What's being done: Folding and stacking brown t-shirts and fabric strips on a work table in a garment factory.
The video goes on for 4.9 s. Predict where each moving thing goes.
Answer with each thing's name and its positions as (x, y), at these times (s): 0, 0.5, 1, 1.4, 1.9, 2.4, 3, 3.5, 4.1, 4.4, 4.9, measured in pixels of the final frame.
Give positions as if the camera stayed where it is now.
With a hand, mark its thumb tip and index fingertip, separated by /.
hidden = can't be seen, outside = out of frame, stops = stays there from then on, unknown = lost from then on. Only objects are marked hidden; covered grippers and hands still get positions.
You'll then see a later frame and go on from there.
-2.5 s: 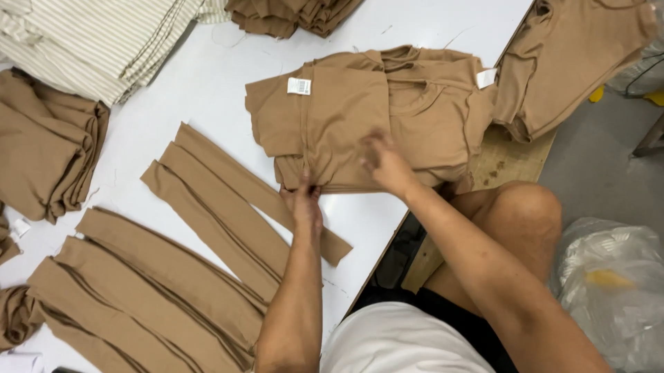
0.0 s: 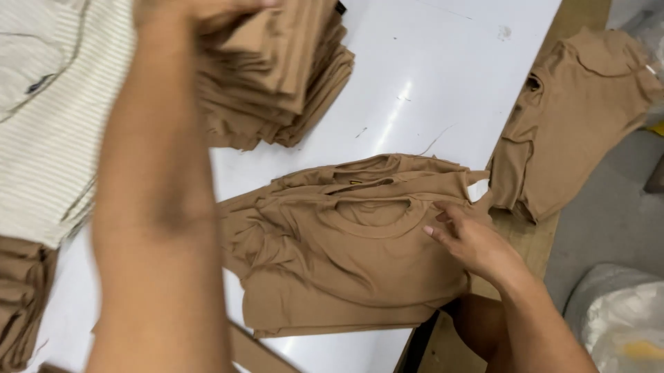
brown t-shirt: (358, 259) (358, 259) (358, 259) (368, 261) (377, 273) (387, 269) (383, 237) (372, 267) (361, 258) (352, 261) (347, 289)
right hand: (427, 230)/(436, 207) (410, 238)/(413, 215) (434, 228)/(443, 226) (452, 263)/(481, 250) (494, 274)/(507, 278) (502, 280)/(519, 263) (597, 188)/(613, 197) (503, 247)/(518, 238) (491, 266)/(492, 259) (505, 250)/(510, 246) outside

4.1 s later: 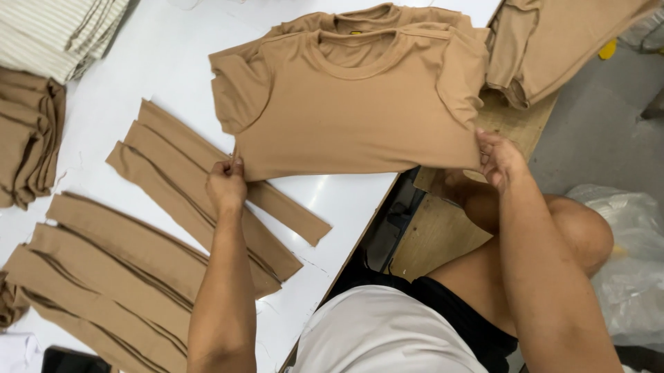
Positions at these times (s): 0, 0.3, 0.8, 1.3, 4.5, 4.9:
brown t-shirt: (353, 112) (342, 115) (332, 135) stops
long brown fabric strip: (249, 189) (249, 189) (249, 189) (319, 224) (353, 119) (353, 119)
bunch of small brown fabric pieces: hidden hidden hidden hidden (241, 171) (353, 82)
left hand: (235, 160)/(233, 163) (222, 190)/(218, 189) (295, 269)/(289, 270) (197, 188)/(213, 175) (229, 192)/(224, 180) (333, 85)/(324, 81)
right hand: (475, 132)/(477, 130) (491, 125)/(496, 122) (314, 233)/(321, 221) (405, 248)/(401, 231) (439, 90)/(435, 85) (461, 165)/(474, 155)

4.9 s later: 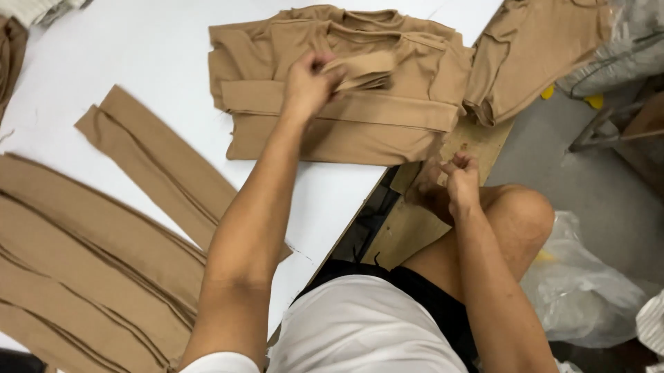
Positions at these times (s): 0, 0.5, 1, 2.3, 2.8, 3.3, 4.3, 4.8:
brown t-shirt: (348, 130) (339, 93) (308, 84) outside outside outside stops
brown t-shirt: hidden hidden hidden (345, 126) (345, 126) (345, 126) (345, 136) (374, 125)
bunch of small brown fabric pieces: (361, 70) (330, 94) (330, 94) hidden hidden hidden hidden hidden
left hand: (345, 68)/(336, 63) (237, 143)/(230, 146) (242, 142)/(235, 147) outside unknown
right hand: (445, 163)/(456, 155) (433, 150)/(429, 155) (352, 83)/(363, 79) (447, 75)/(443, 69) (469, 50)/(464, 47) (466, 70)/(466, 65) (382, 162)/(387, 123) (416, 160)/(426, 150)

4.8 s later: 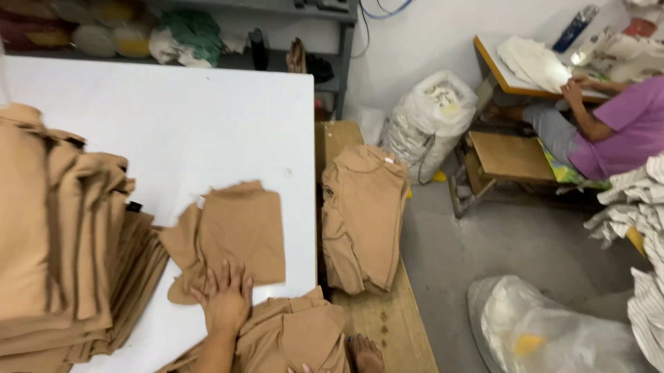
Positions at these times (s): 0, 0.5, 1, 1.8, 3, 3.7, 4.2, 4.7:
brown t-shirt: (290, 342) (263, 360) outside outside outside outside outside outside
folded brown cloth: (233, 240) (259, 301) stops
left hand: (247, 280)/(240, 266) outside/(232, 362) outside outside outside outside outside outside
right hand: (349, 354)/(351, 335) (341, 344)/(349, 334) outside outside outside outside outside outside

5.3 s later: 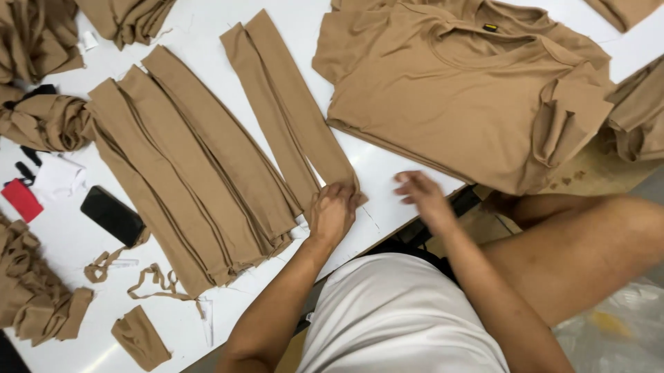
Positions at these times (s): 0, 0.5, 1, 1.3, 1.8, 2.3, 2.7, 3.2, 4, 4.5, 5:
long brown fabric strip: (268, 119) (268, 119) (283, 127) (281, 126) (333, 195) (452, 110) (453, 105) (448, 111) (425, 107) (425, 107) hidden
long brown fabric strip: (301, 104) (316, 123) (319, 127) (313, 127) stops
left hand: (358, 199)/(352, 195) (355, 176)/(351, 178) (275, 124)/(264, 134) (333, 220)/(328, 218) (302, 170)/(344, 189) (330, 61)/(320, 50) (354, 61)/(348, 59) (332, 65)/(329, 51) (318, 142)/(319, 134) (262, 274)/(263, 265) (158, 359)/outside
right hand: (410, 178)/(403, 174) (405, 185)/(409, 174) (412, 195)/(415, 190) (364, 224)/(363, 211) (385, 237)/(373, 230) (587, 157)/(591, 151) (563, 144)/(570, 141) (576, 169)/(571, 149) (482, 150)/(485, 117) (431, 154)/(449, 121) (438, 153)/(467, 113)

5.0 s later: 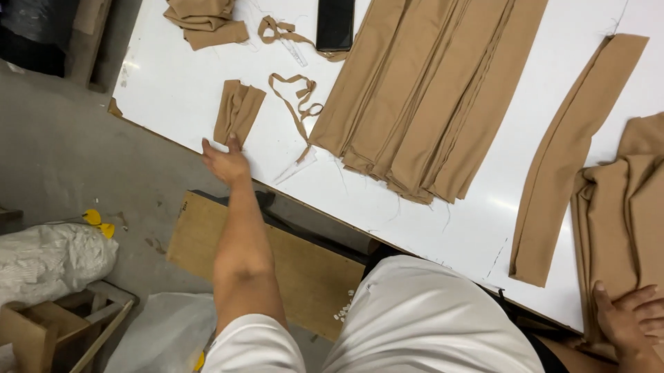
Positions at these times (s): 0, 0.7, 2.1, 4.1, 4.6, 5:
small brown fabric piece: (218, 36) (218, 36) (215, 34) (213, 96) (210, 118) (208, 104)
left hand: (229, 140)/(208, 144) (244, 138)/(244, 141) (253, 53)/(241, 41) (213, 125)/(211, 126) (231, 147)/(224, 150) (221, 107)/(210, 109)

